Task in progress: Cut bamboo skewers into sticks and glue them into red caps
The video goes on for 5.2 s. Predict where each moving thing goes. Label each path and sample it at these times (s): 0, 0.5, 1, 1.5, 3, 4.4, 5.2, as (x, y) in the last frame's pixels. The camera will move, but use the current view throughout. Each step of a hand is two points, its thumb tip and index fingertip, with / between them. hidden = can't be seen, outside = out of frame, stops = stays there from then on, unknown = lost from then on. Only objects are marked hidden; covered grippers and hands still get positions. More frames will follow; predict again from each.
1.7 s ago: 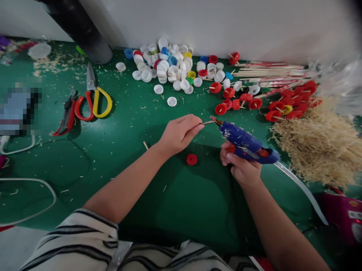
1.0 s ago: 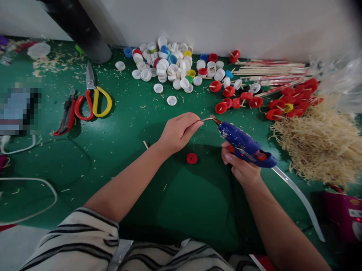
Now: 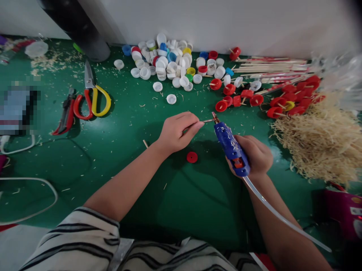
blue hot glue gun: (231, 148) (230, 150) (229, 149) hidden (238, 139) (237, 133) (245, 134)
thin metal rod: (202, 123) (201, 121) (200, 121) (200, 116) (202, 118) (203, 118) (204, 122)
left hand: (205, 124)/(197, 131) (204, 122)/(196, 131) (204, 121)/(192, 132) (202, 116)/(194, 125) (203, 121)/(202, 125) (202, 123)/(201, 126) (204, 125)/(202, 129)
right hand: (225, 153)/(225, 141) (231, 158)/(225, 143) (231, 158)/(226, 143) unknown

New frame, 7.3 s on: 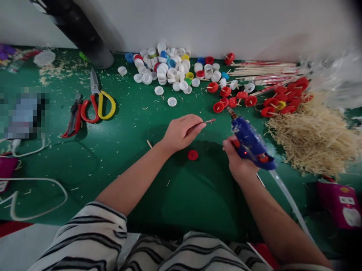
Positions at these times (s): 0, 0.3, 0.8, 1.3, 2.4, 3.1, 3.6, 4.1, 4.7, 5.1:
blue hot glue gun: (250, 141) (253, 130) (252, 128) (254, 128) (284, 127) (249, 133) (251, 138) (284, 135) (274, 173) (271, 169)
thin metal rod: (204, 123) (209, 129) (211, 131) (211, 131) (207, 124) (214, 141) (208, 128) (203, 118) (195, 122) (195, 125)
left hand: (205, 124)/(202, 128) (210, 132)/(207, 132) (211, 134)/(207, 132) (211, 134)/(208, 133) (209, 130)/(205, 131) (214, 142)/(208, 139) (210, 134)/(206, 134) (202, 119)/(199, 122) (186, 118)/(192, 110) (153, 137)/(152, 128)
right hand: (222, 140)/(230, 140) (223, 132)/(230, 130) (217, 134)/(231, 129) (220, 133)/(233, 130) (240, 129)/(255, 131) (220, 141)/(229, 138) (223, 147)/(232, 142) (253, 134)/(262, 131) (279, 177)/(274, 168) (282, 171)/(274, 161)

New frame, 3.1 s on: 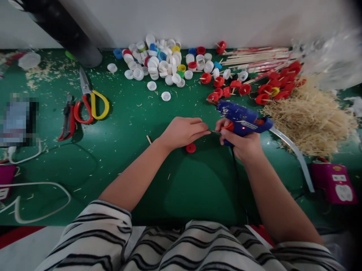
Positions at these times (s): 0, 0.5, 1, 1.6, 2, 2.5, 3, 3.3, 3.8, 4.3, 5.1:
blue hot glue gun: (242, 120) (244, 124) (273, 118) (266, 155) (262, 150) (261, 148) (264, 140) (263, 141) (261, 142) (266, 146) (269, 148)
thin metal rod: (210, 132) (203, 120) (198, 110) (190, 114) stops
short bamboo stick: (149, 140) (149, 140) (149, 140) (149, 140) (149, 140) (148, 139) (152, 132) (165, 138) (185, 144) (188, 145) (190, 142)
left hand: (210, 133)/(205, 131) (205, 125)/(203, 126) (197, 111)/(195, 115) (181, 112)/(187, 103) (150, 134)/(148, 124) (148, 140)/(153, 136) (158, 138)/(159, 129) (166, 135)/(162, 127) (186, 143)/(184, 138) (190, 146)/(189, 145) (188, 144)/(192, 145)
right hand: (216, 132)/(225, 127) (219, 137)/(228, 131) (248, 122)/(256, 118) (276, 162)/(271, 154) (278, 156)/(271, 148) (285, 158)/(269, 145) (279, 151)/(274, 140) (279, 159)/(273, 144) (284, 157)/(271, 143) (280, 155)/(271, 145) (185, 149)/(190, 141)

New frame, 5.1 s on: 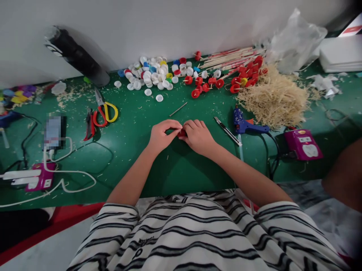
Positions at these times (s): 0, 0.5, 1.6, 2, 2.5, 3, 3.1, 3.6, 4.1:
short bamboo stick: (181, 129) (181, 127) (180, 133) (183, 137) (182, 135) (183, 136) (183, 136) (184, 135) (183, 128)
left hand: (178, 129)/(182, 130) (180, 130)/(183, 124) (180, 141)/(179, 128) (181, 141)/(182, 130) (181, 139)/(183, 127) (183, 141)/(184, 129) (183, 140)/(183, 129) (182, 139)/(184, 127) (189, 137)/(185, 136)
right hand: (179, 136)/(183, 130) (179, 135)/(182, 131) (182, 136)/(178, 135) (184, 135)/(180, 134) (184, 137)/(180, 135) (186, 135)/(179, 134) (185, 135)/(180, 133) (186, 134)/(181, 133) (187, 132)/(183, 130)

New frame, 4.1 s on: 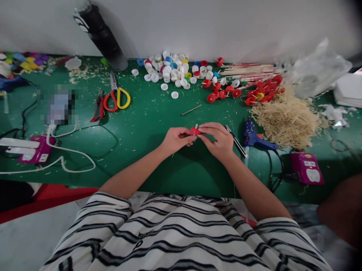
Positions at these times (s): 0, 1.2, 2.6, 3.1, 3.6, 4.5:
blue hot glue gun: (253, 137) (253, 137) (256, 134) (232, 110) (220, 124) (226, 121)
short bamboo stick: (195, 129) (194, 128) (189, 127) (203, 119) (208, 126) (206, 123)
red bottle cap: (195, 132) (193, 130) (185, 128) (199, 121) (203, 127) (201, 124)
left hand: (200, 139)/(194, 138) (198, 136)/(192, 137) (186, 124)/(183, 134) (201, 116)/(200, 127) (205, 128)/(201, 135) (203, 124)/(200, 133)
right hand: (199, 134)/(196, 131) (199, 134)/(194, 130) (258, 146)/(262, 132) (212, 120)/(213, 116) (200, 132)/(199, 125) (211, 128)/(209, 125)

